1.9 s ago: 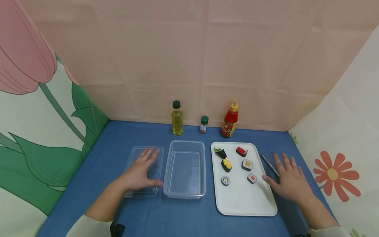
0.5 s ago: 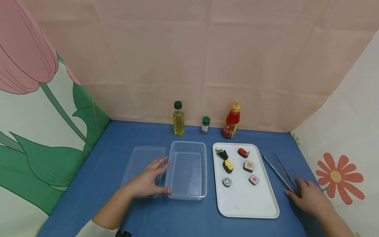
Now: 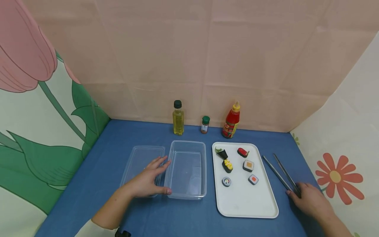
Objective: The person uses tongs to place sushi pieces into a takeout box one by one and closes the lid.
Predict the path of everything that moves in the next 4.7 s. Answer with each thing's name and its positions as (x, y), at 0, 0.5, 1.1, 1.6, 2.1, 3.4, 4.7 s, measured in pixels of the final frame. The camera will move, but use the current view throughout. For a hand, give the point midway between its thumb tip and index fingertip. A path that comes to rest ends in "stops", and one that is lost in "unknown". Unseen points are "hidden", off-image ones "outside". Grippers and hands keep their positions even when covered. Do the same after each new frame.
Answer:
metal tongs: (282, 174) (282, 173) (285, 170) (282, 165) (270, 166) (247, 162) (245, 158)
right hand: (289, 190) (292, 187) (293, 180) (288, 177) (275, 178) (253, 169) (252, 165)

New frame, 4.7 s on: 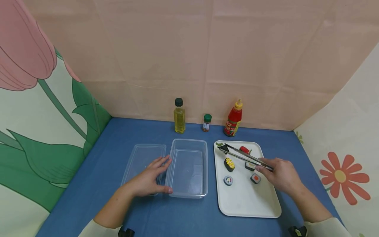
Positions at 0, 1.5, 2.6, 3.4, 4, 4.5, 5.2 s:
metal tongs: (248, 158) (224, 153) (206, 155) (202, 154) (204, 154) (212, 154) (226, 156)
green-topped cone sushi: (223, 147) (199, 145) (183, 153) stops
right hand: (255, 164) (232, 160) (212, 160) (207, 157) (211, 158) (218, 159) (232, 163)

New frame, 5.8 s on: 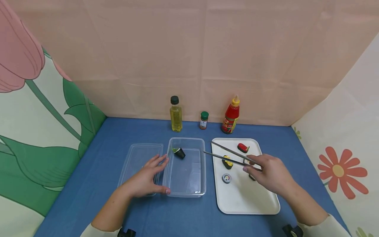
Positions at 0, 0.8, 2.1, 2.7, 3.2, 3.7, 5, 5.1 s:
metal tongs: (235, 159) (249, 166) (253, 173) (251, 169) (246, 164) (239, 162) (213, 164) (211, 164)
yellow corn sushi: (227, 162) (227, 162) (229, 162) (225, 159) (220, 154) (212, 151) (187, 158) (185, 159)
right hand: (242, 164) (256, 174) (261, 181) (259, 176) (254, 173) (247, 170) (219, 170) (217, 170)

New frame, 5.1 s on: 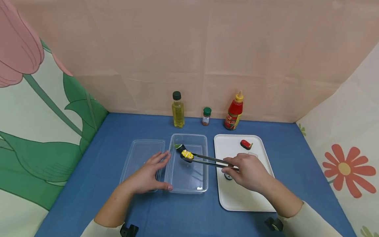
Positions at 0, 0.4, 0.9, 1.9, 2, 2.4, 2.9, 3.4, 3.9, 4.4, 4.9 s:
metal tongs: (213, 161) (206, 161) (199, 160) (204, 158) (206, 159) (216, 161) (224, 162) (237, 165) (253, 171) (261, 178) (262, 182)
yellow corn sushi: (187, 156) (181, 157) stops
right hand: (220, 167) (212, 167) (207, 164) (212, 164) (214, 165) (223, 167) (232, 169) (246, 172) (261, 179) (269, 186) (270, 190)

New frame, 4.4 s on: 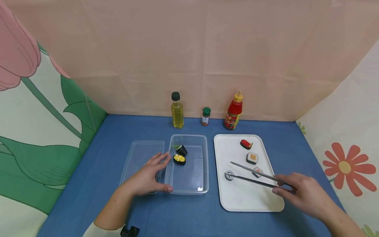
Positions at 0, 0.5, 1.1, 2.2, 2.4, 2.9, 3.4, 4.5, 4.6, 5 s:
metal tongs: (261, 178) (262, 182) (262, 183) (258, 177) (257, 175) (249, 170) (240, 169) (212, 169) (210, 169) (204, 169)
round maki roll: (229, 175) (229, 175) (230, 175) (224, 169) (222, 166) (215, 164) (205, 164) (184, 169) (182, 170) (179, 172)
right hand: (270, 186) (270, 190) (271, 191) (268, 185) (267, 183) (260, 178) (248, 174) (221, 172) (219, 172) (213, 172)

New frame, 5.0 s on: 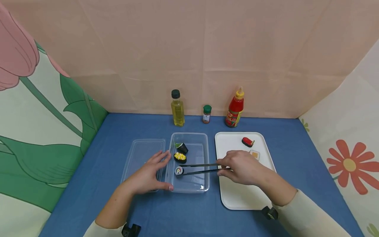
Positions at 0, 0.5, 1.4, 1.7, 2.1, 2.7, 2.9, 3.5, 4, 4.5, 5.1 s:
metal tongs: (205, 168) (201, 169) (204, 169) (209, 169) (219, 167) (230, 166) (233, 166) (241, 165) (251, 164) (261, 159) (272, 154)
right hand: (214, 170) (210, 171) (215, 171) (220, 171) (228, 172) (239, 171) (243, 170) (251, 171) (261, 171) (270, 167) (281, 162)

